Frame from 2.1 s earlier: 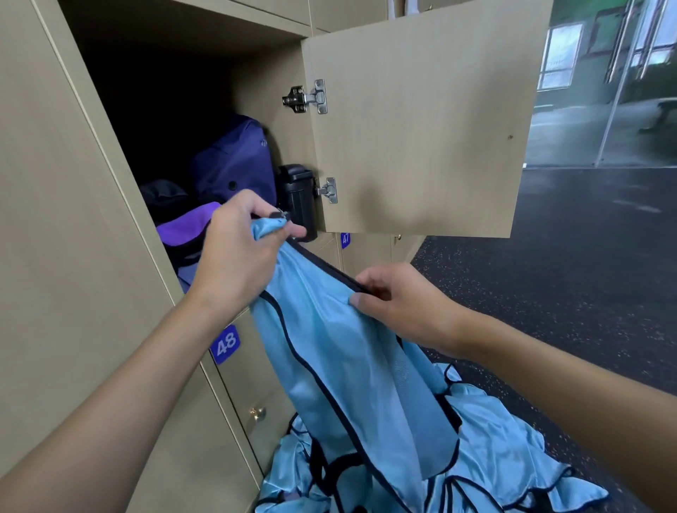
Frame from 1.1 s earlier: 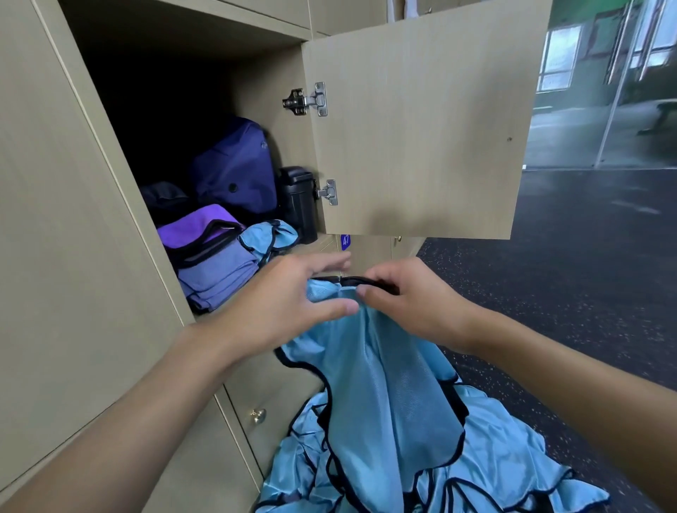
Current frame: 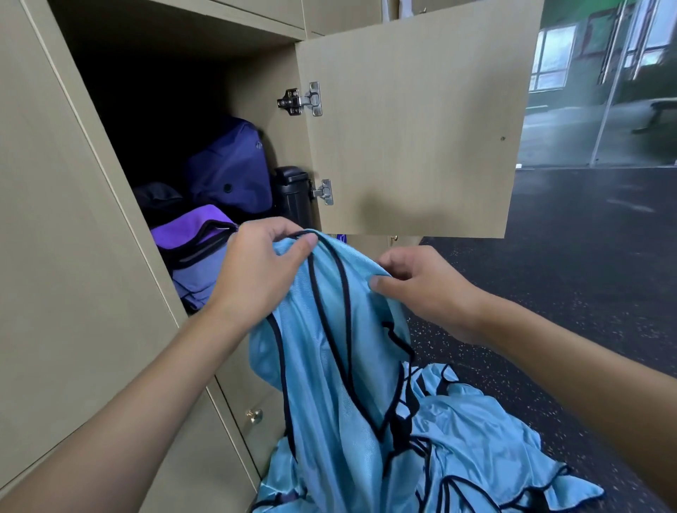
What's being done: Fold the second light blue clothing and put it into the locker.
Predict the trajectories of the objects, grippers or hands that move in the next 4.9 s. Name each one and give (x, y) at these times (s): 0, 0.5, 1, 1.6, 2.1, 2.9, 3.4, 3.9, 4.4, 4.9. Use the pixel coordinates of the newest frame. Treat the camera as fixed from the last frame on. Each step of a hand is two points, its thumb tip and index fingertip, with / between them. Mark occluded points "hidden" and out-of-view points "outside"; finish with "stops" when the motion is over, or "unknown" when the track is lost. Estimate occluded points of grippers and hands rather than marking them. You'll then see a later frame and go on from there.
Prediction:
light blue vest with black trim: (336, 370) (352, 384) (344, 370) (354, 386) (347, 387) (357, 384) (354, 383) (362, 376) (355, 385) (357, 385)
left hand: (313, 236)/(313, 241) (376, 305)/(369, 277) (333, 237)/(331, 248) (370, 288)/(367, 270) (358, 281)/(352, 259) (379, 291)/(355, 269) (346, 261)/(338, 272) (338, 259)/(339, 263) (355, 260)/(357, 262) (365, 285)/(355, 280)
right hand: (370, 281)/(365, 285) (369, 259)/(366, 266) (348, 282)/(360, 280) (360, 256)/(362, 268) (373, 259)/(366, 274) (376, 248)/(372, 240) (370, 278)/(368, 273) (375, 252)/(389, 266) (356, 269)/(334, 259) (363, 258)/(376, 264)

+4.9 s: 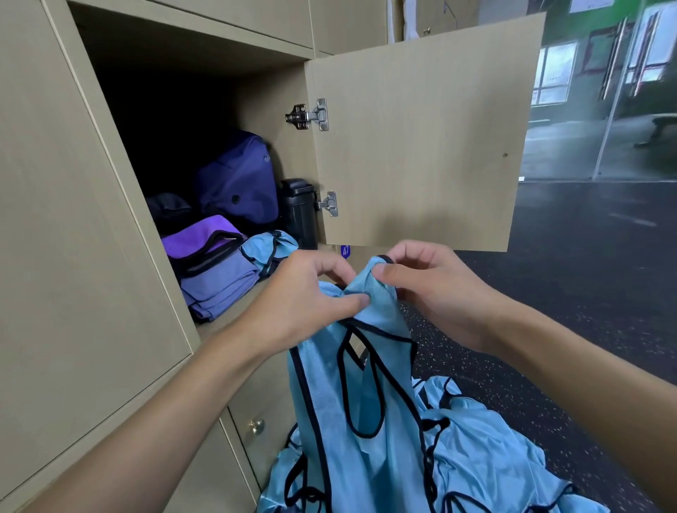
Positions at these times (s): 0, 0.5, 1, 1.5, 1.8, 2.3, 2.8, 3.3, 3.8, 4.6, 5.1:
light blue vest with black trim: (362, 397) (364, 383) (365, 384) (379, 379) (388, 367) (398, 332) (397, 333) (413, 339) (382, 363) (412, 370) (395, 379)
left hand: (370, 297)/(360, 292) (343, 256)/(349, 255) (352, 257)/(357, 242) (338, 265)/(351, 272) (386, 277)/(352, 266) (341, 202)/(342, 205) (373, 240)/(340, 197) (382, 283)/(343, 204) (363, 259)/(343, 211) (357, 277)/(333, 230) (350, 284)/(338, 249)
right hand: (369, 271)/(381, 277) (385, 258)/(386, 255) (351, 286)/(349, 281) (376, 255)/(373, 256) (384, 226)/(381, 229) (392, 196)/(393, 200) (404, 186)/(408, 184) (411, 223)/(430, 172) (384, 272)/(404, 192) (390, 264)/(426, 194) (385, 287)/(409, 217)

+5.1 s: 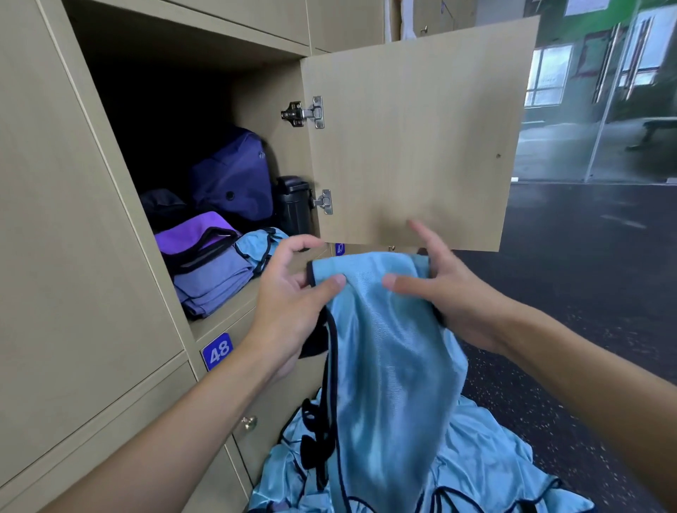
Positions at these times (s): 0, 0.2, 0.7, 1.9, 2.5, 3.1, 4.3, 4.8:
light blue vest with black trim: (386, 376) (376, 373) (425, 374) (388, 376) (404, 364) (367, 352) (389, 377) (364, 359)
left hand: (343, 282)/(331, 247) (344, 281)/(348, 258) (367, 312)/(367, 307) (344, 284)/(334, 259) (412, 320)/(322, 250) (328, 271)/(329, 256) (343, 296)/(323, 312) (360, 276)/(357, 286)
right hand: (378, 286)/(402, 216) (379, 299)/(371, 272) (403, 268)/(403, 264) (371, 297)/(365, 288) (377, 273)/(377, 261) (395, 287)/(396, 244) (399, 288)/(408, 292) (364, 324)/(332, 317)

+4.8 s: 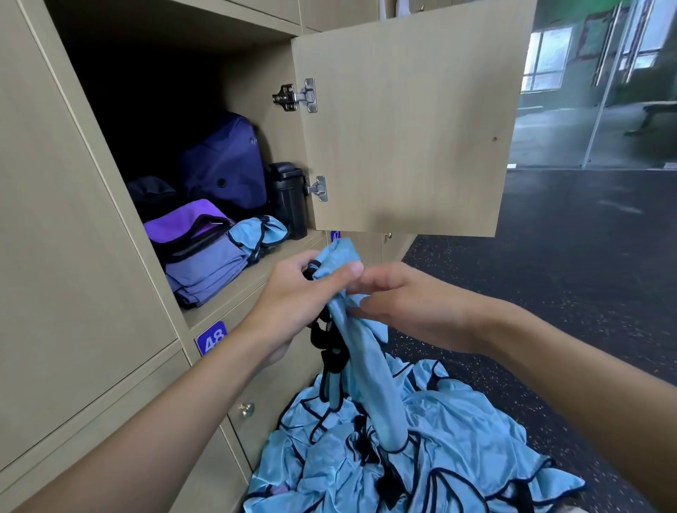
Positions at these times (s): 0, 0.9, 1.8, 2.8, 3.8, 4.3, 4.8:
light blue vest with black trim: (358, 344) (365, 329) (367, 342) (361, 329) (369, 286) (359, 279) (341, 269)
left hand: (353, 261)/(350, 272) (383, 298)/(311, 199) (366, 313)/(354, 251) (360, 313)/(337, 263) (372, 299)/(360, 219) (359, 307)/(343, 232) (333, 289)/(320, 241)
right hand: (358, 309)/(325, 303) (369, 252)/(393, 209) (360, 280)/(353, 258) (362, 288)/(371, 263) (370, 268)/(409, 195) (358, 311)/(370, 211) (360, 284)/(369, 267)

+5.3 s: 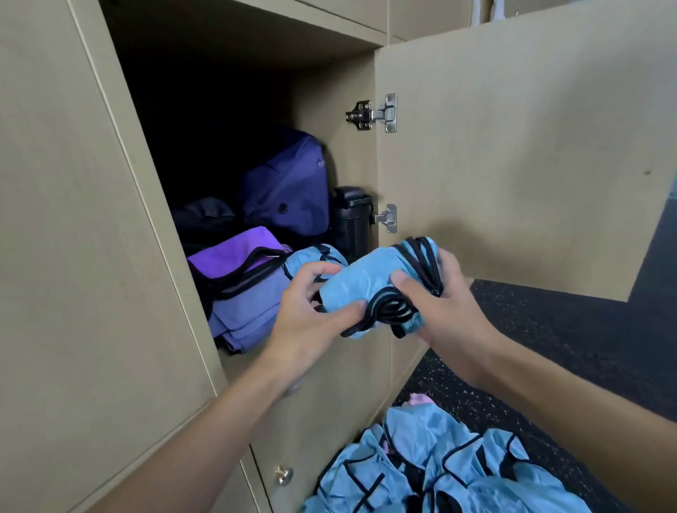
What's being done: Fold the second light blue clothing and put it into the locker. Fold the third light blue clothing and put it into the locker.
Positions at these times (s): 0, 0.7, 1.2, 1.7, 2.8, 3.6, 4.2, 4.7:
light blue vest with black trim: (376, 288) (308, 233) (305, 241) (296, 245) (307, 240) stops
light blue vest with black trim: hidden hidden hidden hidden hidden (440, 451) (435, 439) (449, 436)
left hand: (368, 308)/(347, 274) (297, 247)/(277, 223) (294, 271)/(284, 246) (291, 280)/(281, 262) (306, 286)/(298, 263) (429, 496)/(420, 480) (412, 446)/(408, 435) (406, 383)/(408, 388)
right hand: (391, 273)/(408, 246) (315, 229)/(317, 220) (310, 237)/(322, 223) (289, 252)/(303, 232) (331, 281)/(346, 250) outside/(466, 501) (460, 447)/(467, 426) (511, 417)/(498, 417)

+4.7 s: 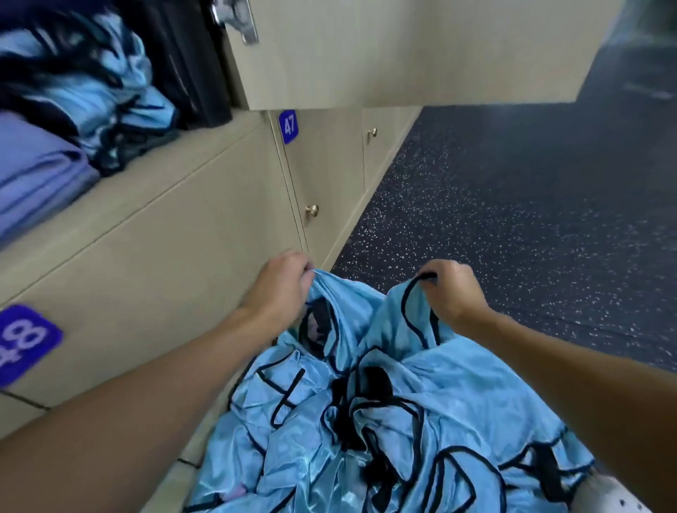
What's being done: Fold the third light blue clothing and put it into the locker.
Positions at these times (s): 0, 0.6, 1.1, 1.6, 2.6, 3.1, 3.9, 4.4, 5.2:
light blue vest with black trim: (365, 317) (351, 310) (322, 500) (190, 466) outside (109, 494) outside outside outside
left hand: (311, 269)/(314, 275) outside (262, 288)/(290, 255) (74, 204)/(102, 192) (179, 287)/(206, 258) outside (36, 43)/outside (144, 277)/outside (38, 231)/outside
right hand: (434, 280)/(419, 283) (373, 268)/(388, 275) (226, 240)/(269, 268) (247, 290)/(233, 316) (158, 176)/(227, 238) (206, 185)/(271, 238) (16, 169)/(141, 113) (190, 88)/(187, 118) (184, 66)/(143, 110)

